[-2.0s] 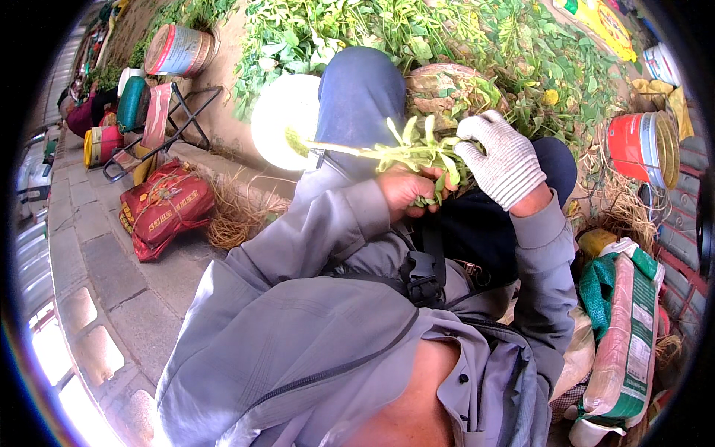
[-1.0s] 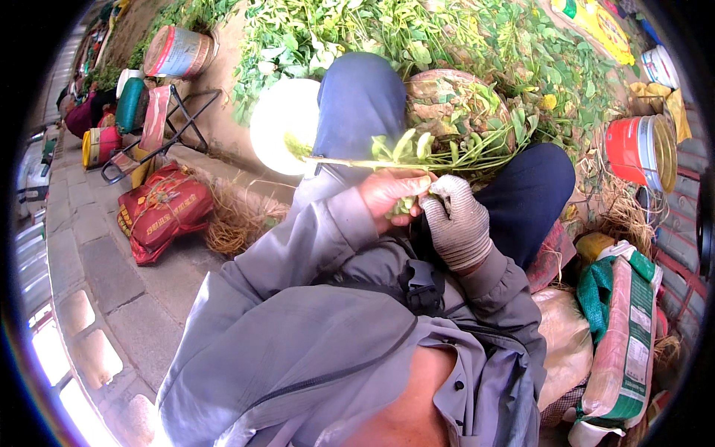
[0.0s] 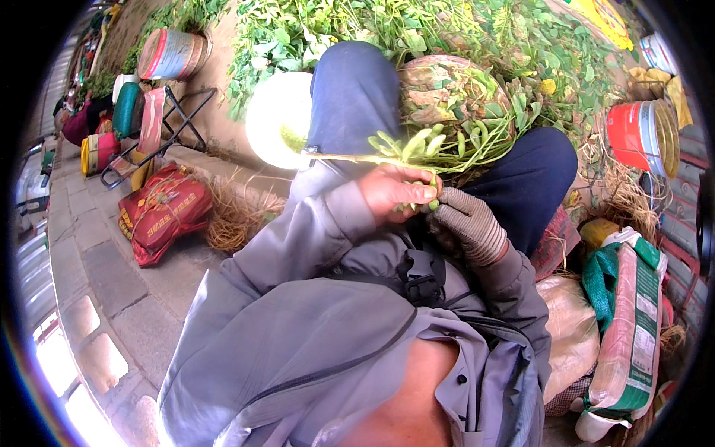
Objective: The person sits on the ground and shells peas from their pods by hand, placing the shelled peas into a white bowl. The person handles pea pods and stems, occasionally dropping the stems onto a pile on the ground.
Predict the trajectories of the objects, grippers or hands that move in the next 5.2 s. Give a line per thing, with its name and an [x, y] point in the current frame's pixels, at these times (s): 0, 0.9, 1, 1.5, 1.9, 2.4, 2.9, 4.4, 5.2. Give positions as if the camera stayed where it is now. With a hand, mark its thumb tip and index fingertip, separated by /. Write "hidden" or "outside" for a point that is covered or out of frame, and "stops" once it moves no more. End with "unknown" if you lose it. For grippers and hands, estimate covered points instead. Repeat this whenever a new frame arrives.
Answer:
green bean stalk with pods: [425, 154] [424, 152] [423, 152] [414, 160] [417, 161] [445, 140] [439, 135] [434, 137] [436, 144]
handful of green pods and beans: [418, 205] [417, 201] [418, 201] [417, 205] [418, 205] [335, 196] hidden hidden hidden
left hand: [436, 192]/[440, 193] [435, 188]/[442, 189] [431, 188]/[439, 191] [430, 196]/[439, 198] [433, 199]/[447, 201] [352, 172]/[370, 171] [250, 109]/[255, 97] [418, 172]/[422, 169] [423, 187]/[423, 187]
right hand: [435, 208]/[427, 208] [443, 199]/[440, 200] [450, 187]/[446, 183] [423, 144]/[421, 133] [434, 152]/[432, 140] [487, 133]/[483, 125] [479, 143]/[477, 130] [429, 187]/[429, 176] [421, 222]/[418, 210]

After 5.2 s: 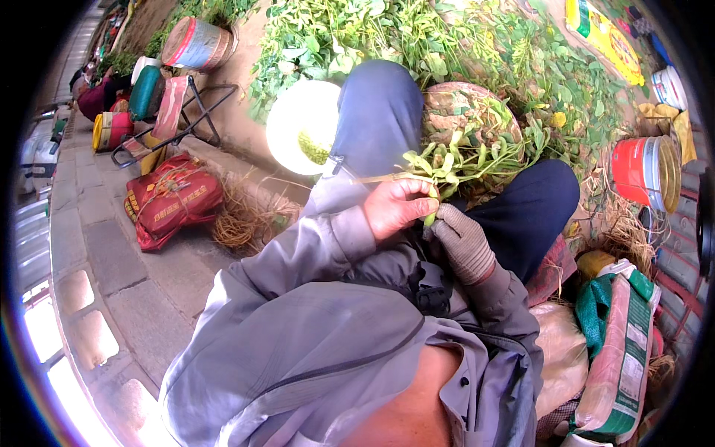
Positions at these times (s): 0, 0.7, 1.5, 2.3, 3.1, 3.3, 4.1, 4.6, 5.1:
green bean stalk with pods: [452, 167] [453, 171] [448, 168] [452, 168] [435, 169] [435, 164] [432, 166] [442, 173] [435, 164]
handful of green pods and beans: [430, 212] [429, 214] [419, 210] [416, 207] [418, 231] [417, 215] [435, 209] [432, 215] [433, 206]
left hand: [437, 205]/[437, 205] [438, 207]/[440, 210] [426, 193]/[435, 202] [425, 199]/[442, 198] [452, 202]/[446, 232] [440, 179]/[438, 209] [436, 190]/[442, 193] [435, 197]/[443, 197] [436, 188]/[443, 189]
right hand: [431, 237]/[429, 226] [432, 231]/[426, 222] [454, 195]/[466, 174] [478, 186]/[469, 187] [455, 190]/[453, 181] [454, 196]/[453, 186] [438, 223]/[435, 208] [445, 223]/[437, 220] [441, 222]/[433, 219]

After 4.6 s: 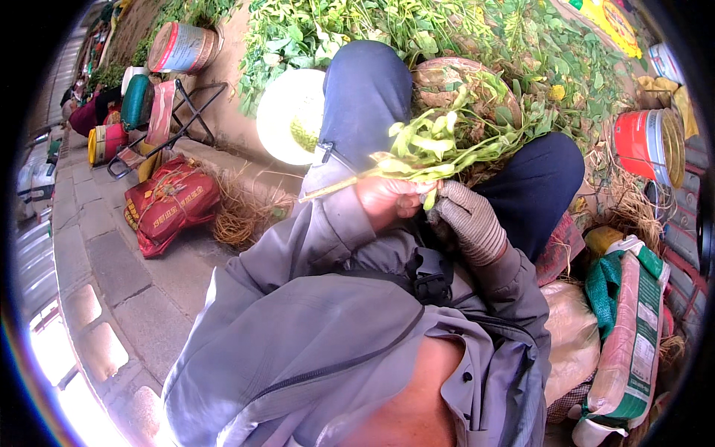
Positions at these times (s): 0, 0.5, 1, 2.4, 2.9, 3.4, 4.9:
handful of green pods and beans: [429, 198] [429, 188] hidden hidden [379, 202] [383, 198] [391, 209]
left hand: [430, 179]/[439, 178] [430, 169]/[438, 169] [437, 191]/[440, 184] [413, 169]/[434, 163] [392, 164]/[411, 171] [389, 166]/[407, 172] [413, 190]/[418, 191]
right hand: [443, 205]/[435, 203] [438, 204]/[430, 202] [440, 199]/[428, 187] [452, 161]/[451, 143] [452, 156]/[449, 153] [425, 179]/[436, 143] [423, 201]/[422, 189]

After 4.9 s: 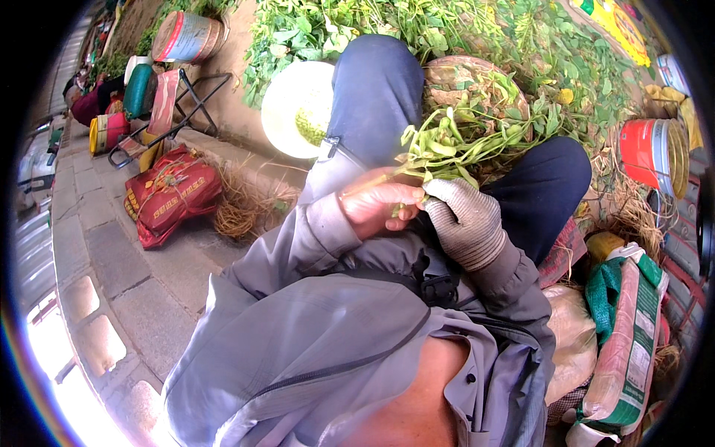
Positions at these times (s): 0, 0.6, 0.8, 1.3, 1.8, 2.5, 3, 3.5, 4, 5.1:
green bean stalk with pods: [447, 151] [452, 150] [453, 151] [457, 153] [459, 159] [436, 165] [418, 156] [424, 142] [428, 144] [434, 148]
handful of green pods and beans: [400, 208] [429, 187] [433, 189] hidden hidden hidden [398, 233] [411, 200] [431, 192] [428, 191]
left hand: [423, 190]/[427, 191] [426, 195]/[430, 192] [431, 196]/[435, 191] [442, 203]/[445, 196] [443, 208]/[441, 205] [403, 204]/[404, 192] [431, 202]/[426, 232] [432, 178]/[434, 182] [432, 188]/[434, 189] [430, 207]/[435, 202]
right hand: [432, 201]/[431, 188] [432, 218]/[430, 209] [433, 216]/[436, 213] [444, 209]/[448, 210] [437, 215]/[424, 214] [481, 156]/[480, 145] [455, 171]/[457, 165] [440, 192]/[440, 184] [436, 212]/[427, 202] [436, 217]/[426, 204]

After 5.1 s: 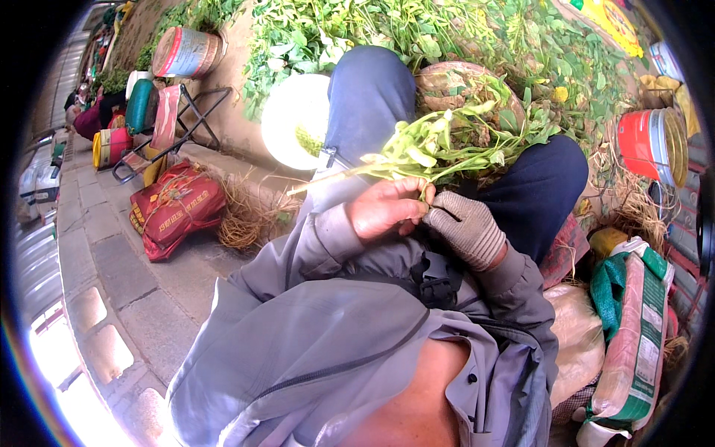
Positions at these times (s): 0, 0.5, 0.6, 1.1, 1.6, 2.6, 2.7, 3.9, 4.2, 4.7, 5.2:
green bean stalk with pods: [428, 154] [424, 161] [425, 159] [416, 156] [414, 158] [429, 160] [429, 159] [427, 159] [422, 162] stops
handful of green pods and beans: [423, 197] [425, 201] [423, 201] [418, 202] [405, 231] [408, 208] [408, 208] [420, 202] stops
left hand: [426, 212]/[431, 207] [424, 220]/[434, 213] [424, 218]/[435, 212] [417, 212]/[438, 200] [432, 206]/[437, 229] [434, 184]/[440, 186] [434, 184]/[440, 186] [431, 182]/[443, 184] [428, 184]/[437, 190] [428, 192]/[432, 193] [430, 191]/[436, 191]
right hand: [433, 222]/[423, 210] [453, 128]/[461, 113] [462, 129]/[467, 120] [467, 173]/[462, 163] [452, 179]/[449, 168] [440, 214]/[436, 204] [439, 216]/[436, 205] [448, 199]/[444, 199] [451, 181]/[453, 166] [443, 182]/[444, 169] [449, 173]/[449, 168]

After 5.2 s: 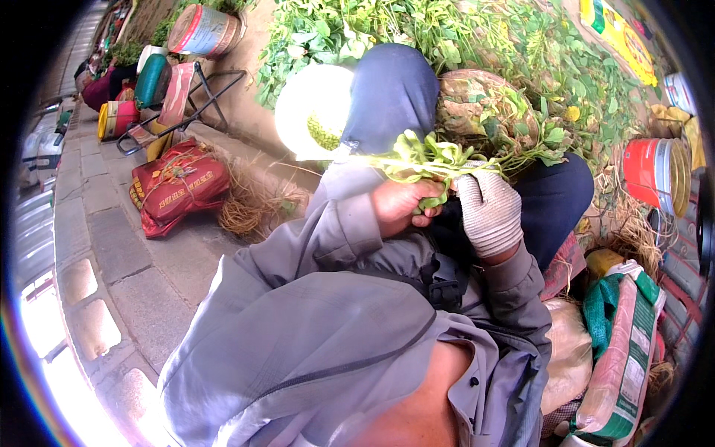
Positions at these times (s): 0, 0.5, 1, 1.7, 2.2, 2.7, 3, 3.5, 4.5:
green bean stalk with pods: [438, 163] [438, 164] [434, 161] [434, 161] [452, 157] [443, 158] [444, 159] [445, 166] [440, 159]
handful of green pods and beans: [431, 202] [428, 204] [429, 207] [424, 209] [416, 207] [426, 203] [427, 206] [420, 209] [420, 210]
left hand: [444, 192]/[450, 193] [442, 195]/[450, 194] [443, 199]/[448, 196] [435, 214]/[446, 212] [432, 178]/[436, 191] [439, 187]/[441, 185] [444, 189]/[445, 191] [436, 189]/[443, 196] [430, 200]/[444, 185]
right hand: [465, 177]/[466, 173] [467, 163]/[463, 166] [466, 162]/[461, 166] [455, 164]/[455, 162] [452, 186]/[456, 177] [443, 211]/[442, 196] [443, 219]/[439, 208] [446, 215]/[435, 215] [447, 195]/[448, 191]

